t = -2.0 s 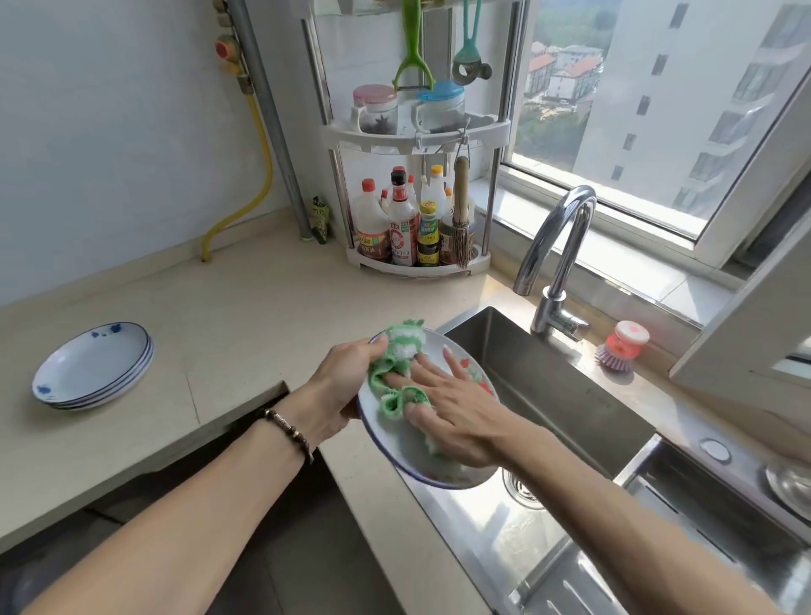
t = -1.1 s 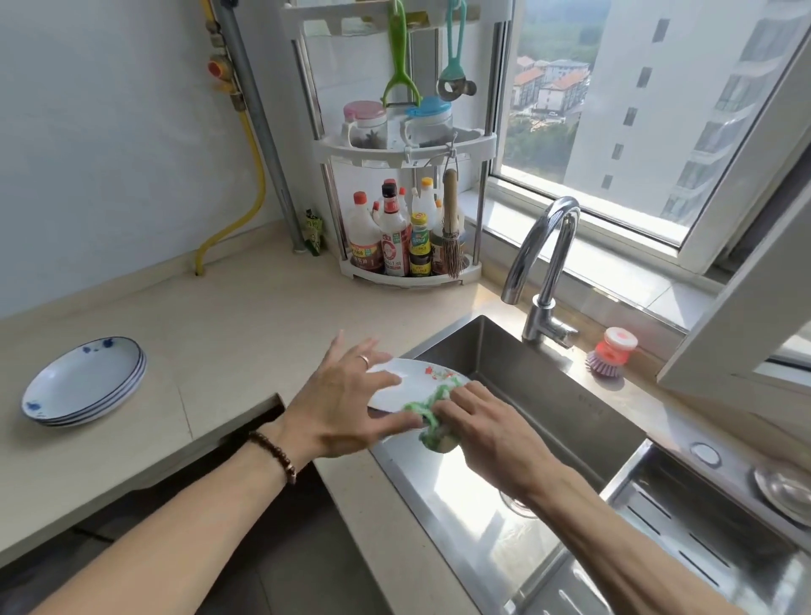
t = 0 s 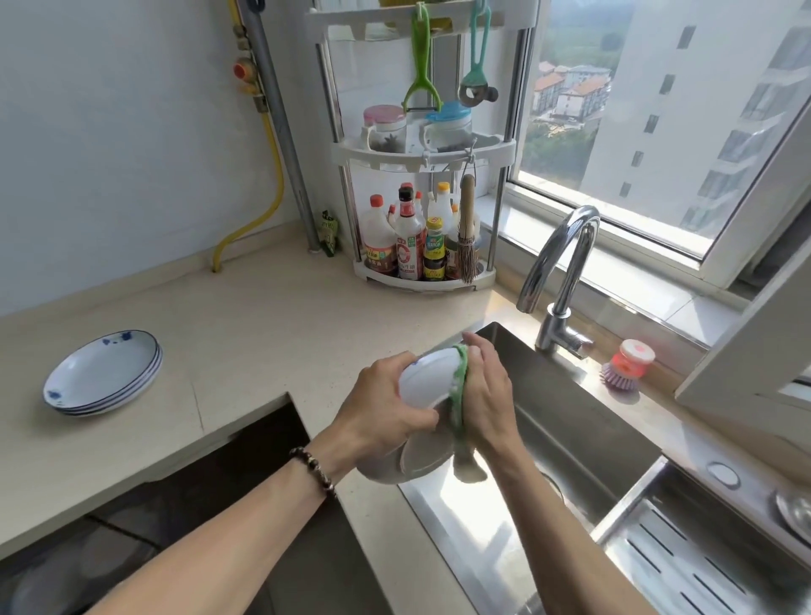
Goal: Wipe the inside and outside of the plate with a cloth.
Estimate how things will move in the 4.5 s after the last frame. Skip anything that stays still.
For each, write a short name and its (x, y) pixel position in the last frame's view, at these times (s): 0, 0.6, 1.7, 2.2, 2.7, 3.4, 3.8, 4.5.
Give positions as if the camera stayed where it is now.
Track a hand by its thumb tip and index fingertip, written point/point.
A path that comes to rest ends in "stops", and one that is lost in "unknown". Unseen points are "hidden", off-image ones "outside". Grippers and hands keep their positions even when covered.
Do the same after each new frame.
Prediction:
white plate with red flowers: (414, 416) (431, 383) (408, 384) (438, 375) (423, 391) (423, 381) (437, 383) (410, 374)
green and white striped cloth: (461, 412) (463, 402) (449, 354) (465, 387) (428, 316) (457, 368) (514, 390) (448, 374)
left hand: (444, 418)/(433, 383) (434, 398)/(425, 357) (434, 370)/(419, 330) (457, 391)/(446, 329) (460, 395)/(456, 344) (465, 385)/(454, 334) (467, 395)/(459, 331) (442, 374)/(432, 325)
right hand: (475, 346)/(462, 329) (487, 332)/(461, 339) (437, 309)/(426, 322) (485, 311)/(457, 316) (448, 312)/(430, 320) (466, 307)/(450, 293) (486, 302)/(477, 335) (454, 297)/(432, 291)

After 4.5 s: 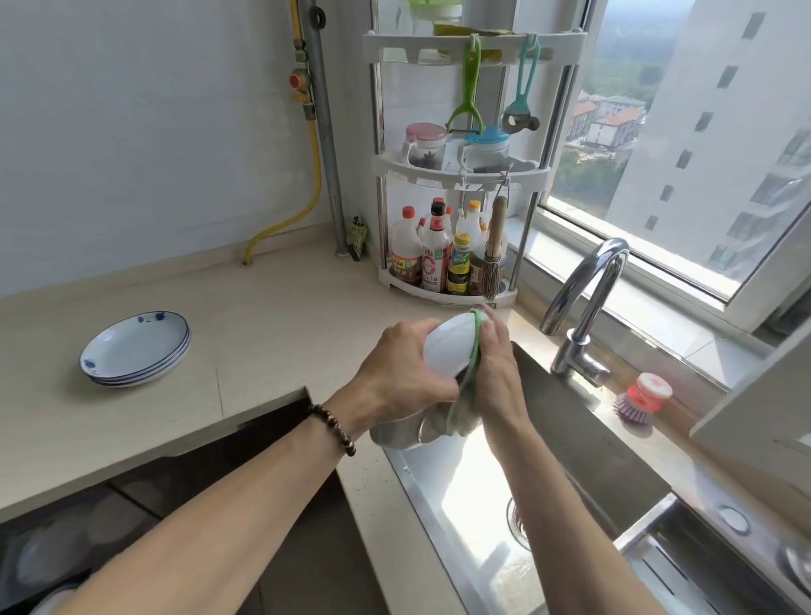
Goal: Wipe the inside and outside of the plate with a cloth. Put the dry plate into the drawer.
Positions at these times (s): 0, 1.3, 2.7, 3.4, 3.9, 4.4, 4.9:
white plate with red flowers: (433, 383) (419, 401) (415, 375) (393, 348) (358, 418) (261, 438) (86, 509)
green and white striped cloth: (469, 387) (436, 356) (463, 368) (439, 369) (393, 361) (341, 434) (187, 503)
left hand: (464, 386)/(459, 338) (458, 390)/(452, 350) (425, 356)/(410, 335) (391, 337)/(371, 334) (389, 415)/(384, 376) (259, 505)/(277, 473) (21, 520)/(45, 499)
right hand: (483, 314)/(461, 307) (454, 320)/(427, 312) (438, 367)/(442, 327) (410, 386)/(422, 347) (387, 331)/(360, 331) (334, 417)/(322, 417) (175, 467)/(158, 478)

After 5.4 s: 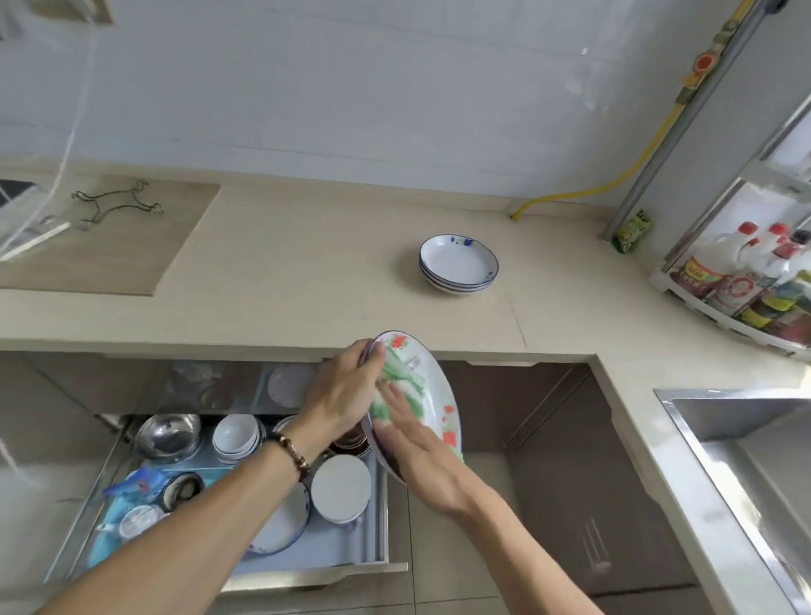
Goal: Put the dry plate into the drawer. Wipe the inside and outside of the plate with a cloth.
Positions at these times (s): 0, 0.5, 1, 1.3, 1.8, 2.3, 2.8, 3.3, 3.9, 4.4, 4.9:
white plate with red flowers: (413, 406) (359, 418) (303, 472) (269, 493) (259, 518) (269, 513) (272, 514) (264, 507) (264, 507) hidden hidden
green and white striped cloth: (399, 387) (345, 442) (370, 487) (323, 542) (304, 573) (301, 571) (303, 572) (297, 527) (430, 421) (506, 328) (501, 309)
left hand: (384, 338)/(394, 360) (311, 361)/(324, 384) (257, 442)/(271, 435) (238, 476)/(240, 475) (223, 527)/(226, 515) (235, 515)/(237, 501) (239, 519)/(236, 509) (283, 533)/(295, 498) (409, 409)/(399, 416) (466, 291)/(458, 288) (430, 268)/(420, 266)
right hand: (378, 422)/(369, 377) (346, 459)/(318, 474) (376, 461)/(370, 442) (303, 505)/(314, 521) (294, 524)/(302, 529) (300, 518)/(314, 528) (300, 518)/(314, 530) (297, 487)/(302, 493) (435, 419)/(442, 414) (525, 312)/(506, 292) (487, 269)/(495, 289)

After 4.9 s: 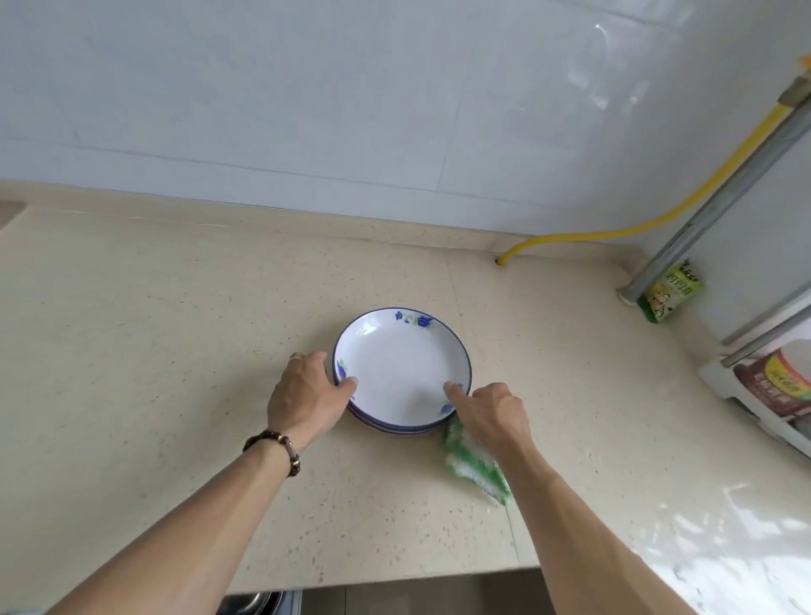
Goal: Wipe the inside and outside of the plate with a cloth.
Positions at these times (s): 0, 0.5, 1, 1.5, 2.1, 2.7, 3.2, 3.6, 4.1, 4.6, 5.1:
green and white striped cloth: (475, 459) (472, 455) (633, 549) outside outside outside outside outside outside outside outside
white plate with blue flowers: (402, 366) (407, 366) (577, 430) outside outside outside outside outside outside outside outside
left hand: (353, 379)/(337, 370) (349, 382)/(346, 378) (501, 431)/(490, 406) outside outside outside outside outside outside outside outside
right hand: (453, 380)/(468, 413) (462, 392)/(470, 410) (639, 473)/(654, 503) outside outside outside outside outside outside outside outside

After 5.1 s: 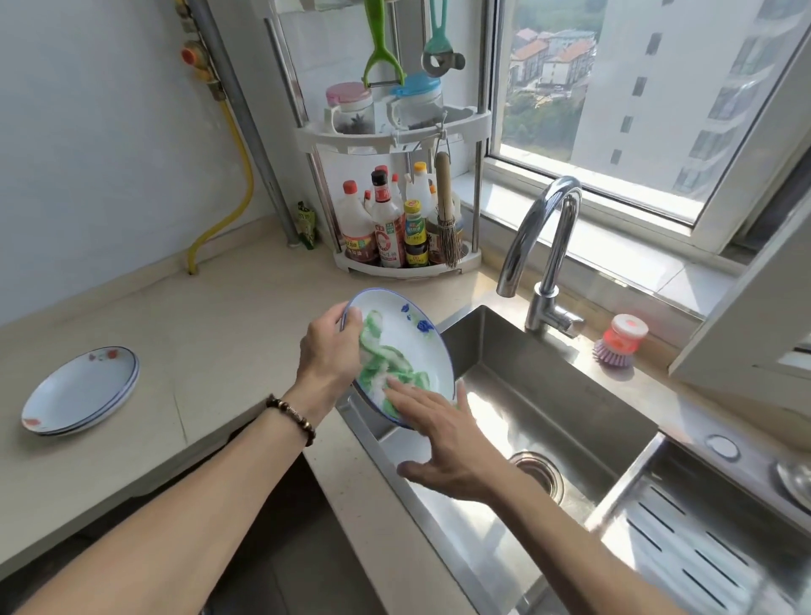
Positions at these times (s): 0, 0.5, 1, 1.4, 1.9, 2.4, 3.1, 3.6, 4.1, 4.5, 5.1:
green and white striped cloth: (385, 365) (415, 369) (384, 348) (400, 358) (367, 373) (380, 374) (373, 358) (387, 371) (387, 320) (377, 394) (411, 350)
white plate with blue flowers: (398, 359) (387, 352) (385, 333) (374, 345) (366, 350) (360, 361) (367, 340) (362, 348) (391, 387) (370, 377) (376, 387)
left hand: (352, 306)/(359, 331) (334, 297)/(348, 315) (330, 307)/(345, 300) (318, 309)/(340, 308) (306, 316)/(329, 313) (308, 314)/(332, 332) (308, 307)/(323, 288) (307, 312)/(319, 295) (330, 332)/(356, 330) (318, 321)/(340, 330) (320, 325)/(342, 331)
right hand: (397, 459)/(384, 376) (427, 419)/(410, 390) (429, 410)/(389, 359) (432, 415)/(388, 357) (359, 457)/(354, 380) (413, 419)/(396, 396) (378, 404)/(353, 377) (373, 399)/(362, 420) (373, 364)/(369, 321) (360, 445)/(353, 467) (404, 392)/(401, 373)

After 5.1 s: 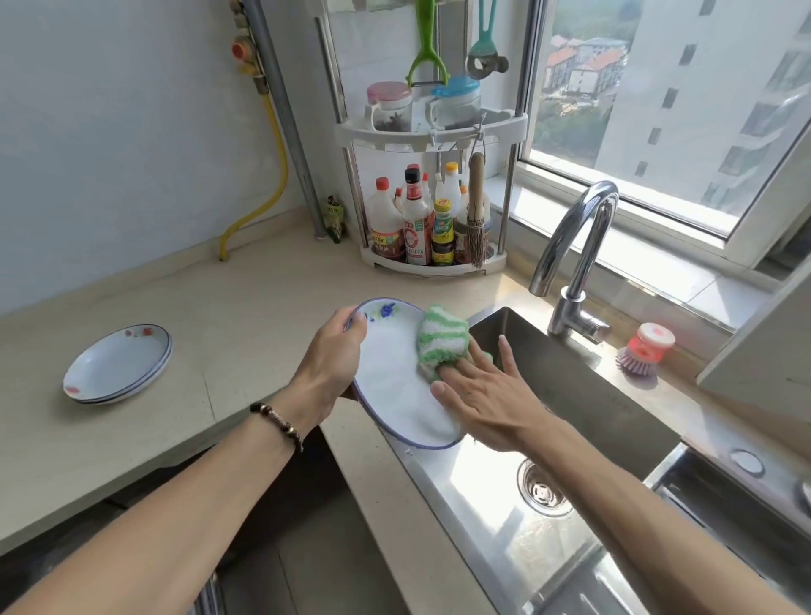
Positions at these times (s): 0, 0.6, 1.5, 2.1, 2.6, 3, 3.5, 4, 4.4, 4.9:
green and white striped cloth: (442, 340) (450, 337) (501, 350) (445, 420) (462, 419) (443, 394) (487, 416) (450, 376) (456, 380) (503, 414)
white plate with blue flowers: (408, 373) (425, 384) (440, 393) (423, 394) (427, 392) (422, 363) (425, 392) (421, 375) (426, 370) (433, 382)
left hand: (358, 310)/(378, 318) (373, 322)/(392, 320) (428, 409)/(435, 386) (455, 399)/(459, 351) (452, 392)/(447, 353) (442, 379)/(442, 328) (454, 402)/(454, 353) (460, 383)/(450, 337) (462, 379)/(458, 331) (458, 385)/(460, 338)
right hand: (436, 379)/(429, 363) (444, 370)/(427, 354) (493, 365)/(499, 357) (447, 340)/(430, 319) (467, 315)/(445, 307) (471, 300)/(453, 284) (468, 303)/(480, 341) (456, 313)/(437, 295) (469, 303)/(451, 285) (493, 294)/(492, 337)

